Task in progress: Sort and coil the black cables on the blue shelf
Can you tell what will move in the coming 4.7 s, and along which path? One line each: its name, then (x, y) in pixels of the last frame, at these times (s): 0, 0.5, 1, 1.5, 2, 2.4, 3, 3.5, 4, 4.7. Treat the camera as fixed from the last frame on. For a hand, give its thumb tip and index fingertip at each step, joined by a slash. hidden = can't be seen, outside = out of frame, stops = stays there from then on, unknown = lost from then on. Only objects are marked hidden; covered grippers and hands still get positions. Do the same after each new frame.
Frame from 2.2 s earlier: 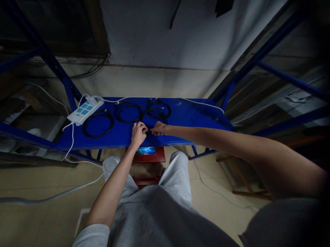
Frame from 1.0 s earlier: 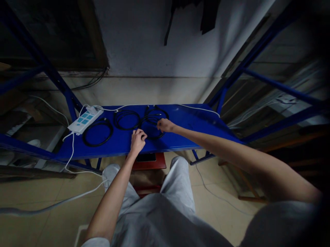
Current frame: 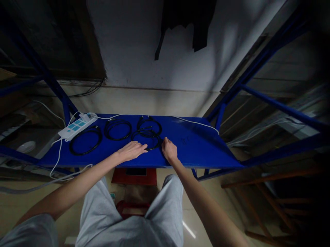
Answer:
coiled black cable: (146, 141) (118, 118) (117, 129) (117, 131) (117, 131) (117, 131) (109, 107) (133, 122) (152, 145) (148, 146)
left hand: (147, 151)/(144, 151) (124, 131)/(119, 134) (121, 137)/(119, 139) (145, 136)/(147, 130) (140, 138)/(144, 132) (114, 141)/(114, 139) (102, 99)/(102, 102) (140, 124)/(137, 123) (164, 155)/(164, 150) (154, 158)/(153, 157)
right hand: (164, 142)/(164, 142) (164, 142)/(164, 143) (164, 143)/(164, 142) (164, 143)/(164, 142) (164, 142)/(164, 142) (164, 142)/(164, 141) (164, 142)/(164, 141) (164, 142)/(164, 141) (177, 139)/(175, 139) (164, 144)/(165, 146)

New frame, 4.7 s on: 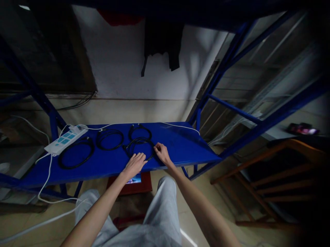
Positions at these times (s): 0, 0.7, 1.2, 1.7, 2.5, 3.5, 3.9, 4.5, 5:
coiled black cable: (140, 150) (140, 148) (137, 144) (139, 145) (140, 148) (139, 145) stops
left hand: (148, 161)/(146, 160) (143, 160)/(141, 158) (135, 147)/(137, 149) (134, 133)/(135, 136) (145, 158)/(144, 156) (145, 154)/(144, 154) (143, 153)/(143, 154) (141, 154)/(142, 154) (141, 157)/(143, 152)
right hand: (155, 147)/(156, 149) (164, 145)/(164, 147) (172, 144)/(172, 145) (168, 145)/(167, 148) (167, 145)/(167, 147) (148, 150)/(147, 153) (145, 153)/(145, 153) (148, 154)/(147, 155) (144, 155)/(143, 157)

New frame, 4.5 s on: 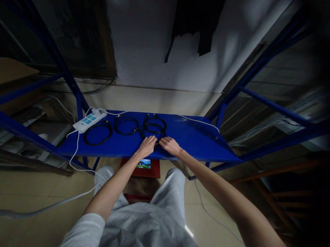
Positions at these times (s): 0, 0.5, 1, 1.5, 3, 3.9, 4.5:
right hand: (162, 144)/(161, 145) (158, 145)/(157, 146) (155, 142)/(156, 143) (156, 144)/(154, 143) (154, 141)/(154, 142) (154, 142)/(154, 138) (154, 141)/(155, 138)

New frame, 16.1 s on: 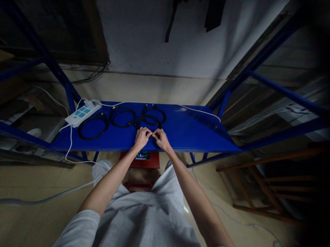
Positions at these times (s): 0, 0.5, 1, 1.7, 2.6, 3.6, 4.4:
coiled black cable: (150, 125) (150, 125) (150, 125) (150, 126) (148, 129) (87, 121) (94, 129)
left hand: (151, 132)/(151, 134) (152, 133)/(153, 136) (152, 133)/(152, 135) (150, 132)/(151, 135) (153, 139)/(149, 138) (94, 128)/(94, 132) (128, 124)/(127, 122)
right hand: (153, 134)/(153, 136) (153, 133)/(154, 135) (155, 131)/(153, 132) (154, 134)/(153, 135) (169, 132)/(168, 128) (163, 131)/(160, 131) (162, 132)/(160, 133)

